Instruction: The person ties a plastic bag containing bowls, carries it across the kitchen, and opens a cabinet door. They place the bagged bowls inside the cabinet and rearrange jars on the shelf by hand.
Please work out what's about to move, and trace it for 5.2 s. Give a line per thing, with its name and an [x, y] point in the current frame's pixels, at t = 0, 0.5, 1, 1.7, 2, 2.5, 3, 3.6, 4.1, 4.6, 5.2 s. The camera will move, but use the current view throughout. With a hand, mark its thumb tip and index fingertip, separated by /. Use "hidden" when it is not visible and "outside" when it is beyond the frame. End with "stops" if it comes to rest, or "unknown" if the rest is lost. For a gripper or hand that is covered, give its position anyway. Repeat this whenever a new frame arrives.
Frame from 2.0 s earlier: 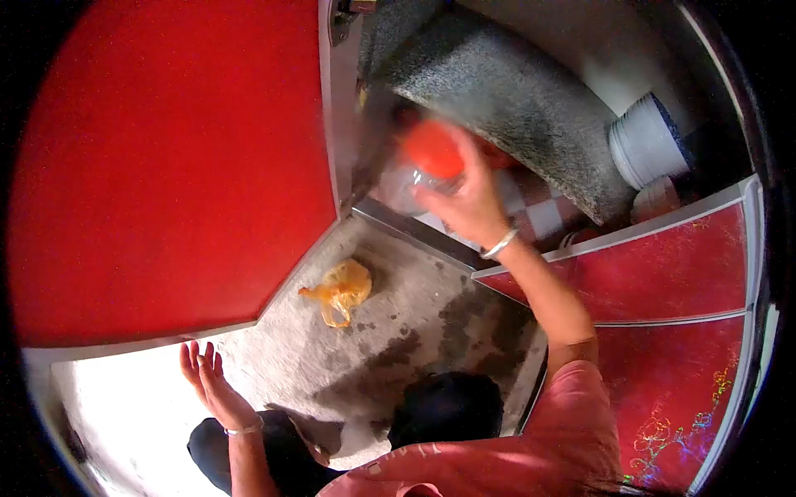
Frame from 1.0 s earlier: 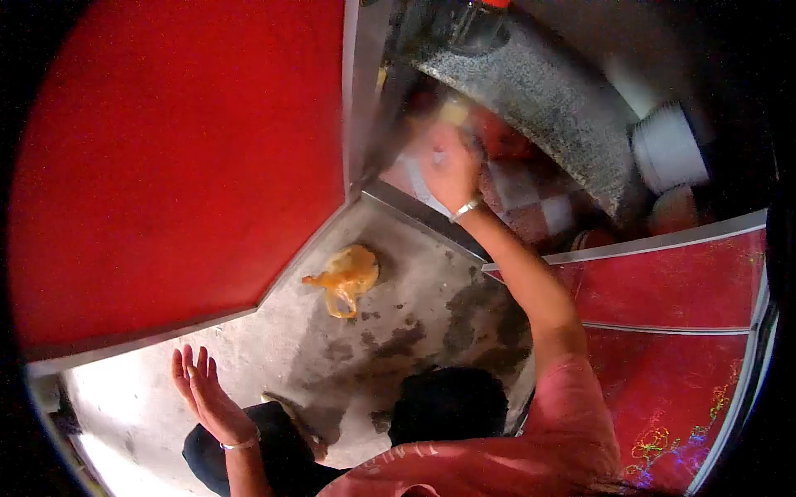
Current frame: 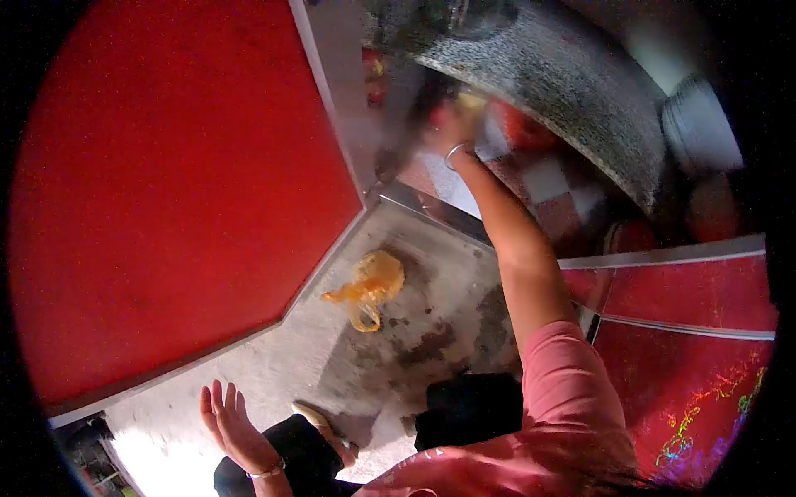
small jar with purple and yellow label: [440, 121] [459, 154] [466, 179] [626, 102] [601, 65] [605, 60] stops
gold-lidded jar with yellow label: [470, 101] [470, 101] [470, 101] [470, 101] [470, 101] [470, 101] [493, 110] [500, 162] [552, 39] [544, 34] [544, 34]
left hand: [214, 410]/[205, 388] [230, 390]/[216, 373] [234, 382]/[221, 362] [261, 408]/[250, 382] [257, 403]/[247, 375] [252, 415]/[240, 390] [251, 408]/[239, 391] [264, 397]/[252, 375] [267, 402]/[259, 374] [267, 403]/[259, 377] [259, 428]/[246, 409]
right hand: [426, 135]/[448, 102] [449, 153]/[455, 131] [512, 182]/[532, 107] [607, 59]/[631, 41] [591, 34]/[631, 22] [485, 121]/[498, 105] [480, 93]/[480, 85] [494, 169]/[530, 125] [558, 27]/outside [554, 142]/[585, 111] [474, 78]/[482, 54]

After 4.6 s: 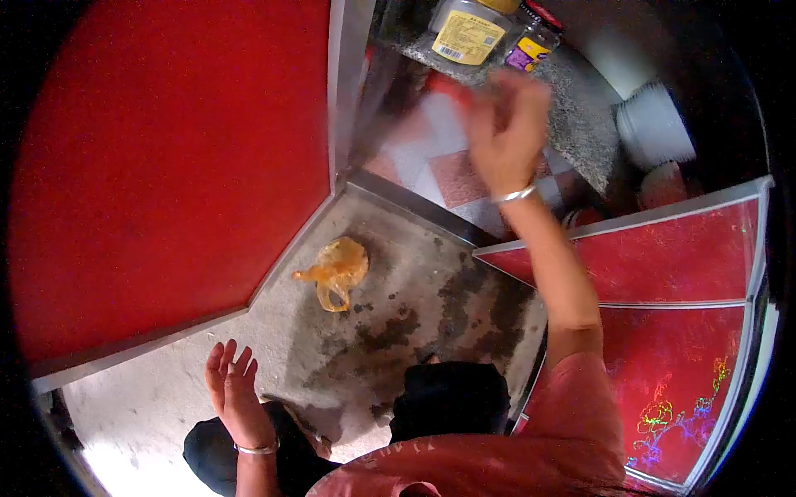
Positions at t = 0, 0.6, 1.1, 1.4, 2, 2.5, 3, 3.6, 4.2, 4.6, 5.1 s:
tall clear jar with red lid: hidden hidden hidden hidden [429, 152] [585, 117] [598, 55] [628, 59] stops
left hand: [229, 369]/[220, 345] [222, 401]/[210, 386] unknown
right hand: [472, 97]/[498, 71] [417, 70]/[426, 48] [412, 72]/[419, 54] [410, 82]/[418, 66] [430, 150]/[457, 117] [612, 98]/[636, 70] [591, 32]/[617, 24] unknown

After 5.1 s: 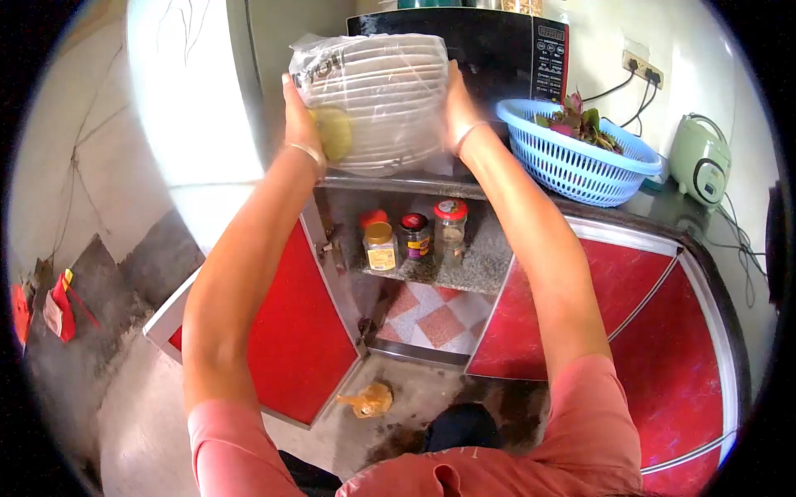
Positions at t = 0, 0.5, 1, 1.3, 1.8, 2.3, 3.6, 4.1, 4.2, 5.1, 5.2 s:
stack of white bowls in a plastic bag: [373, 104] [367, 115] [353, 159] [345, 215] [376, 327] [408, 363] [427, 370] [429, 366] [430, 365] [413, 347] [407, 351]
left hand: [283, 77]/[326, 84] [260, 92]/[312, 91] [230, 139]/[279, 128] [228, 218]/[269, 208] [281, 374]/[304, 353] [382, 397]/[344, 382] [363, 379]/[375, 373] [372, 377]/[380, 371] [371, 377]/[380, 371] [356, 357]/[372, 349] [347, 361]/[369, 358]
right hand: [453, 61]/[411, 73] [463, 62]/[412, 74] [472, 86]/[400, 100] [460, 149]/[409, 147] [462, 301]/[429, 291] [468, 344]/[447, 336] [469, 371]/[460, 365] [472, 369]/[465, 365] [473, 368]/[465, 364] [458, 359]/[447, 352] [457, 373]/[441, 367]

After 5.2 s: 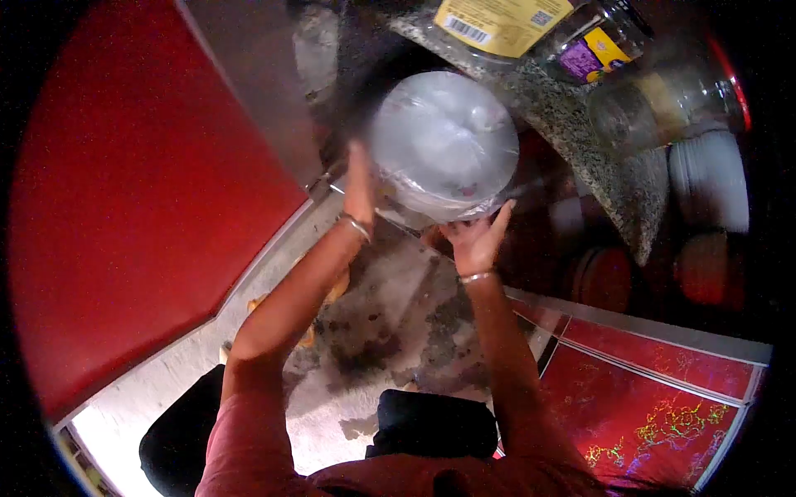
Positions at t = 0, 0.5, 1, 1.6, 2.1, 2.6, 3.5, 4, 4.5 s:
stack of white bowls in a plastic bag: [444, 145] [442, 119] [446, 98] [442, 108] stops
left hand: [345, 133]/[377, 142] [405, 134]/[368, 115] [387, 101]/[398, 99] [382, 376]/[383, 348] [349, 455]/[348, 426] [313, 479]/[309, 453] [304, 463]/[300, 437] [303, 462]/[299, 436] unknown
right hand: [510, 204]/[478, 189] [467, 160]/[443, 148] [475, 125]/[460, 113] [489, 115]/[470, 113] [463, 165]/[466, 140] [446, 163]/[460, 129] [438, 174]/[446, 139] [434, 171]/[442, 141] [430, 175]/[444, 139]

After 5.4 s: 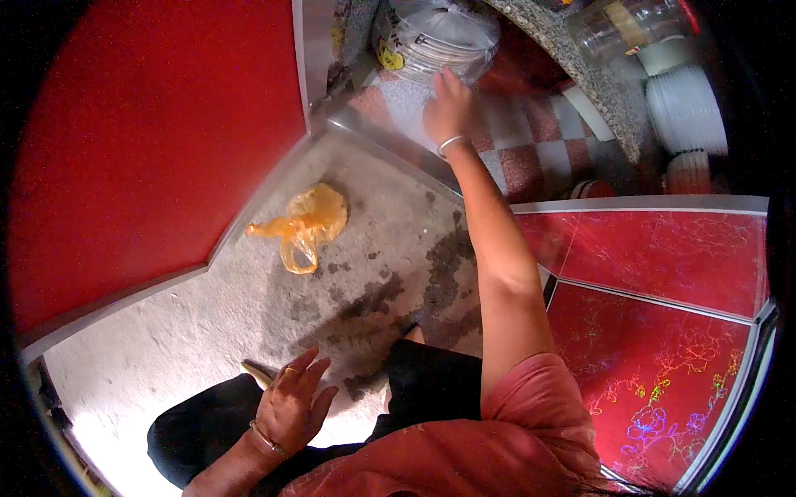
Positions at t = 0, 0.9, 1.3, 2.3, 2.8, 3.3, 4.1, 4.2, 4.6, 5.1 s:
right hand: [433, 101]/[437, 74] [428, 103]/[432, 72] [428, 102]/[430, 77] [427, 104]/[426, 81] [425, 105]/[423, 83] [424, 107]/[422, 82] [425, 107]/[423, 83] [424, 109]/[424, 85] [413, 104]/[412, 84] [407, 109]/[410, 86]

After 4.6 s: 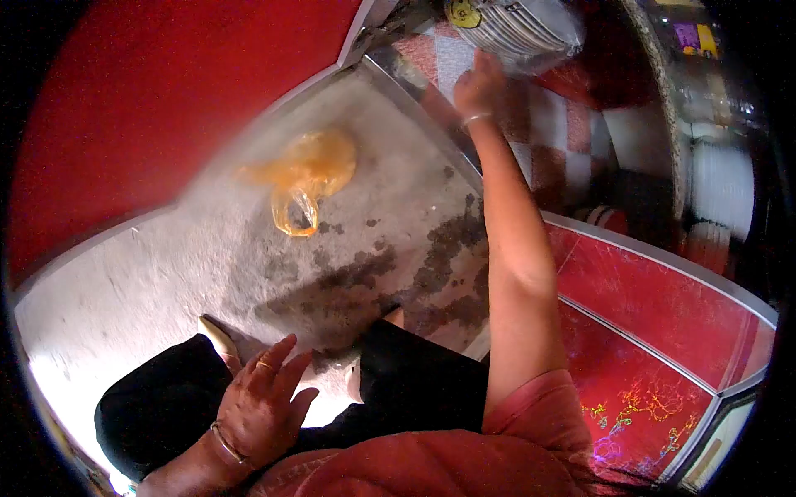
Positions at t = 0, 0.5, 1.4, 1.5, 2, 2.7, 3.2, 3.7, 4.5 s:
right hand: [468, 70]/[475, 47] [459, 73]/[471, 49] [463, 73]/[481, 45] [463, 72]/[481, 45] [466, 75]/[485, 43] [467, 74]/[490, 40] [469, 72]/[494, 40] [481, 67]/[503, 37] [489, 69]/[512, 38]

